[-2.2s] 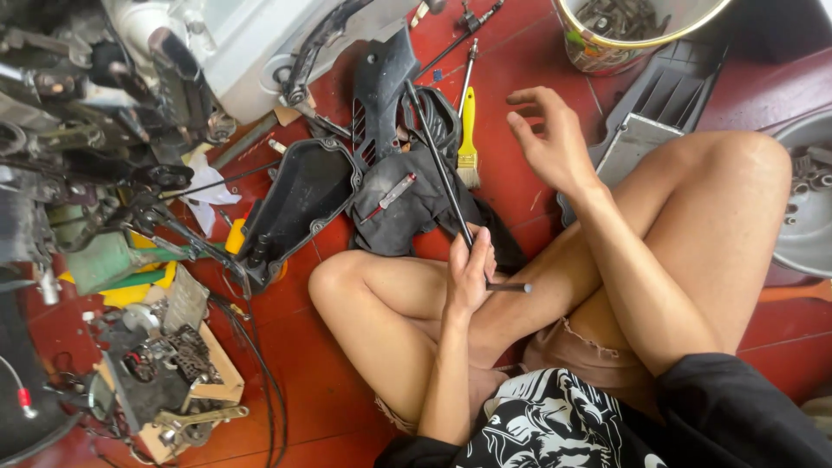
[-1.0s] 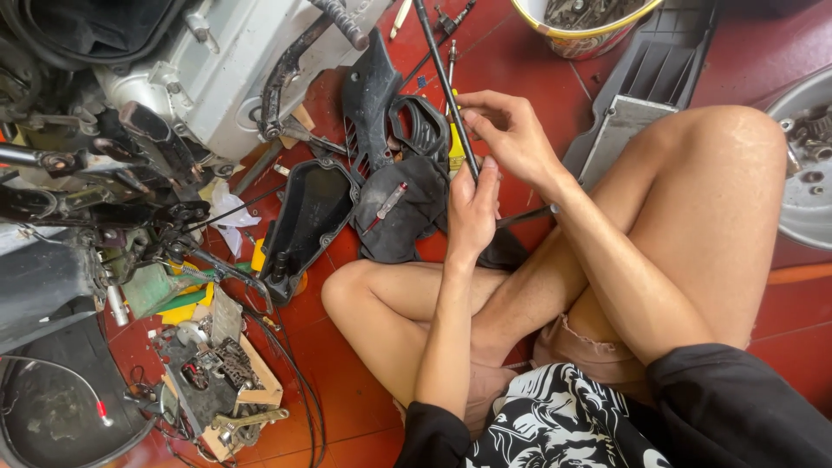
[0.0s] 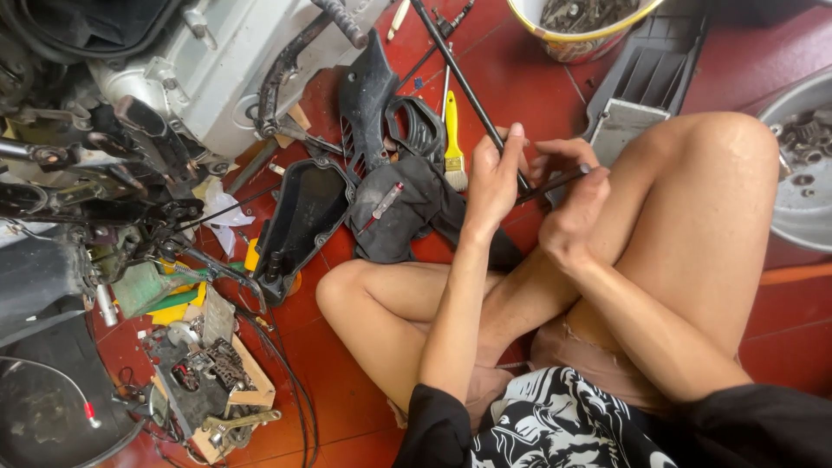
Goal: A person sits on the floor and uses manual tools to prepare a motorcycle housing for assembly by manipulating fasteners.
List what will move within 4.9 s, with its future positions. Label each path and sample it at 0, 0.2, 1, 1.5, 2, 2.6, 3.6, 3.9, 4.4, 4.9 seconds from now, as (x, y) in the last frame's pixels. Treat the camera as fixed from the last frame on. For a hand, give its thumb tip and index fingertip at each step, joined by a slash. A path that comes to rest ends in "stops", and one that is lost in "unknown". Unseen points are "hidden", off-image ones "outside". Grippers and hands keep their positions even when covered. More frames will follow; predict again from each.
left hand: (514, 130)/(526, 145) (520, 129)/(529, 145) (513, 150)/(519, 147) (514, 139)/(515, 144) (507, 137)/(509, 120) (499, 127)/(499, 121) (493, 141)/(496, 122) (489, 143)/(492, 130) (486, 139)/(484, 137) (490, 131)/(485, 138)
right hand: (616, 170)/(540, 146) (612, 171)/(539, 154) (608, 114)/(606, 84) (608, 139)/(585, 111) (615, 126)/(608, 114) (633, 114)/(572, 104) (574, 110)/(566, 102) (550, 121)/(552, 116) (529, 124)/(524, 120) (626, 124)/(553, 114)

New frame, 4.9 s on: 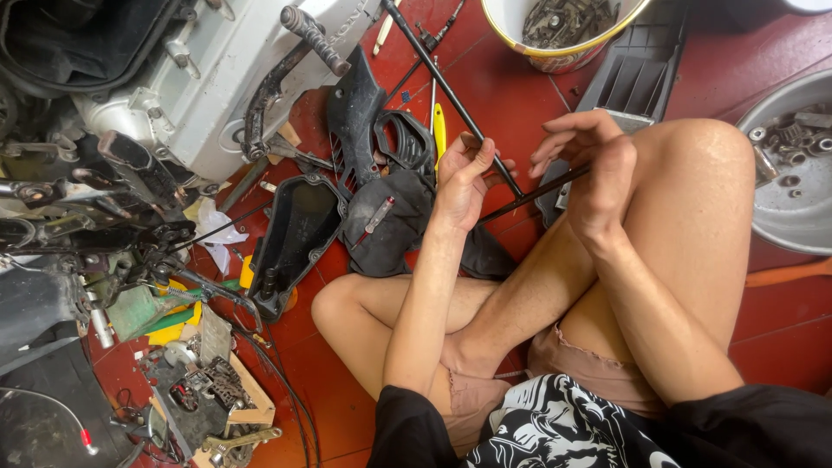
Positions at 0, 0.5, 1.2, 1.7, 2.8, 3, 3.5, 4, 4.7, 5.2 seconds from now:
black T-handle socket wrench: (460, 110) (462, 109) (453, 111) (454, 116) (455, 104) (451, 108) (457, 106) (452, 108) (445, 115) (442, 115)
left hand: (487, 142)/(481, 148) (488, 153)/(490, 129) (482, 154)/(482, 141) (482, 155)/(482, 145) (489, 149)/(484, 151) (475, 159)/(483, 160) (469, 229)/(478, 233) (470, 228)/(468, 235) (464, 232)/(462, 236) (448, 248)/(456, 219)
right hand: (621, 138)/(548, 126) (590, 113)/(557, 123) (561, 112)/(543, 119) (535, 130)/(539, 134) (505, 192)/(485, 148) (514, 161)/(481, 145) (525, 154)/(491, 146) (556, 140)/(602, 123) (464, 247)/(473, 224) (470, 233)/(473, 237)

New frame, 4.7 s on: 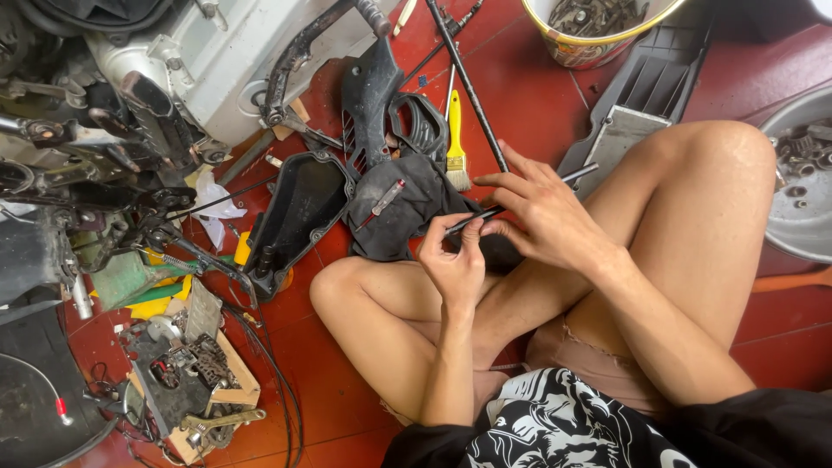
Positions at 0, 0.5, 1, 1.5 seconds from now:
left hand: (479, 214)/(477, 218) (463, 229)/(470, 202) (493, 208)/(507, 198) (483, 212)/(453, 212)
right hand: (478, 229)/(488, 207) (488, 214)/(490, 219) (519, 181)/(498, 199) (535, 166)/(511, 182)

